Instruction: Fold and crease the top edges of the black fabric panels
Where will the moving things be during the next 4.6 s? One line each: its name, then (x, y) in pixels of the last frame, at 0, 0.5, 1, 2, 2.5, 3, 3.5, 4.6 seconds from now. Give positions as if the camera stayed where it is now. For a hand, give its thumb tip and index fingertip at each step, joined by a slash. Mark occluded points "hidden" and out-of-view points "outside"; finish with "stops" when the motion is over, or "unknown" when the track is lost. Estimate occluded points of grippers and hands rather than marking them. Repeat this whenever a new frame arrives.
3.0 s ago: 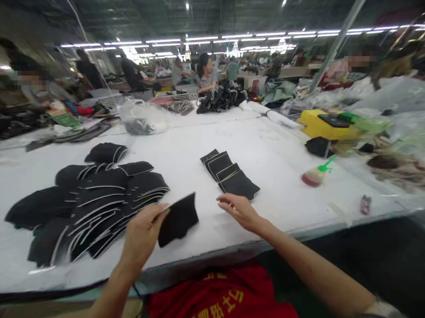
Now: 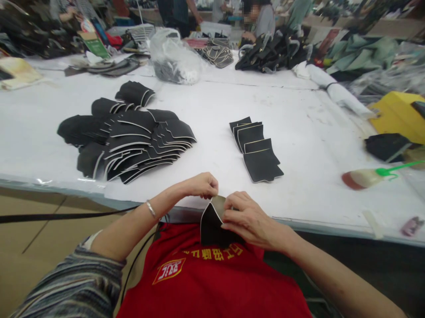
black fabric panel: (218, 223) (219, 220) (224, 223) (223, 226) (222, 229) (225, 219) (123, 74) (178, 114)
black fabric panel: (262, 166) (262, 166) (262, 166) (262, 166) (262, 166) (262, 166) (259, 165) (228, 200)
left hand: (215, 195)/(215, 198) (211, 205)/(213, 205) (214, 204)/(208, 212) (218, 206)/(224, 208) (223, 208)/(223, 212) (209, 192)/(205, 200) (153, 109)/(154, 115) (223, 180)/(220, 185)
right hand: (220, 221)/(224, 224) (224, 203)/(226, 207) (224, 202)/(226, 205) (229, 209)/(233, 213) (232, 208)/(236, 216) (237, 192)/(240, 203) (263, 167)/(275, 161) (242, 185)/(244, 189)

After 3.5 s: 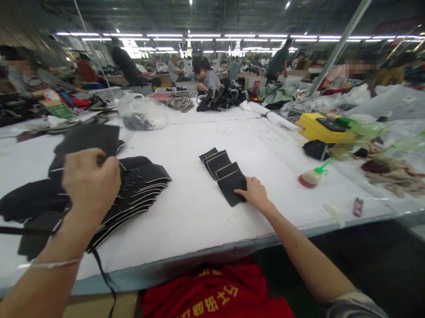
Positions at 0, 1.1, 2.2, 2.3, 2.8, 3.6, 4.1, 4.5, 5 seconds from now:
black fabric panel: (90, 144) (150, 161) stops
black fabric panel: (234, 188) (212, 234) (213, 248) (213, 246) (205, 251) (211, 257) (214, 259) (213, 260) (208, 265)
left hand: (121, 166)/(123, 170) (202, 214)/(201, 220) (206, 220)/(201, 225) (201, 218)/(199, 223) (195, 224)/(197, 230) (196, 235)/(199, 235) (196, 238)/(198, 246) (201, 239)/(205, 242) (198, 240)/(202, 244)
right hand: (237, 189)/(246, 181) (221, 214)/(225, 217) (207, 226)/(210, 223) (207, 229)/(210, 227) (204, 239)/(207, 241) (205, 230)/(206, 231) (206, 232)/(209, 233) (205, 234)/(209, 235) (210, 240)/(210, 241)

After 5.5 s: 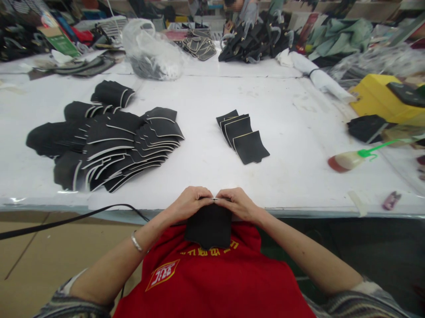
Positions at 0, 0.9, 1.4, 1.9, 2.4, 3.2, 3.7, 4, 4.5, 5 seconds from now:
right hand: (216, 201)/(217, 205) (222, 202)/(224, 196) (222, 200)/(218, 199) (219, 203)/(215, 201) (218, 203)/(219, 205) (222, 202)/(221, 207) (224, 204)/(223, 207) (223, 203)/(224, 206) (222, 203)/(223, 206) (219, 205)/(219, 204)

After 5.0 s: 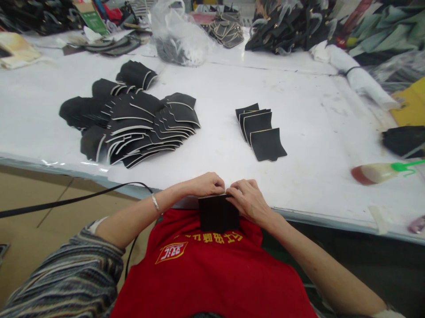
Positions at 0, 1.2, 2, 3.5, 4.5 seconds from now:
black fabric panel: (219, 214) (221, 241) (224, 241) (217, 251) (223, 242)
left hand: (222, 192)/(217, 198) (207, 218)/(207, 223) (218, 213)/(224, 216) (228, 218)/(223, 226) (220, 208)/(218, 215)
right hand: (229, 196)/(228, 195) (224, 213)/(219, 214) (227, 210)/(228, 216) (236, 219)/(237, 227) (231, 212)/(232, 221)

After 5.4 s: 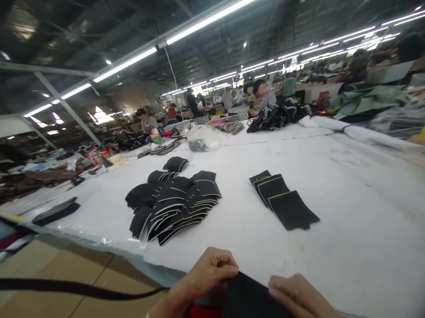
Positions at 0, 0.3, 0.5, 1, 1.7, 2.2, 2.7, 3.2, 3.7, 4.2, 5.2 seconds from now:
black fabric panel: (251, 299) (252, 276) (240, 274) (203, 187) (200, 189) stops
black fabric panel: (294, 211) (294, 211) (294, 211) (294, 211) (275, 242) (263, 272) (260, 272) (256, 273) (257, 284) (259, 301) (261, 296)
left hand: (240, 270)/(236, 277) (241, 254)/(243, 256) (240, 247)/(240, 260) (209, 190)/(210, 184) (242, 212)/(244, 211) (251, 249)/(252, 252) (246, 246)/(244, 249) (246, 243)/(244, 247) (248, 248)/(242, 250) (250, 255)/(246, 260) (242, 266)/(244, 270)

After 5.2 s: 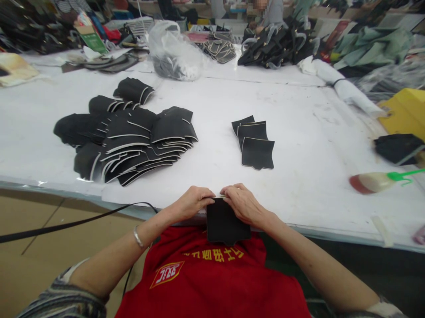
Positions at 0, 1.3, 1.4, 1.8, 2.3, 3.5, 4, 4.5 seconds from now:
black fabric panel: (227, 221) (226, 226) (226, 227) (223, 229) (220, 231) (224, 232) (224, 223) (227, 234)
left hand: (214, 201)/(215, 204) (221, 204)/(227, 207) (220, 204)/(226, 207) (227, 206)/(228, 209) (226, 207)/(226, 212) (227, 205)/(227, 211) (214, 203)/(215, 202) (222, 200)/(212, 211)
right hand: (225, 197)/(222, 198) (231, 205)/(230, 205) (231, 205)/(231, 207) (231, 208)/(232, 209) (235, 214)/(238, 215) (236, 205)/(239, 212) (235, 203)/(236, 209) (220, 204)/(218, 205)

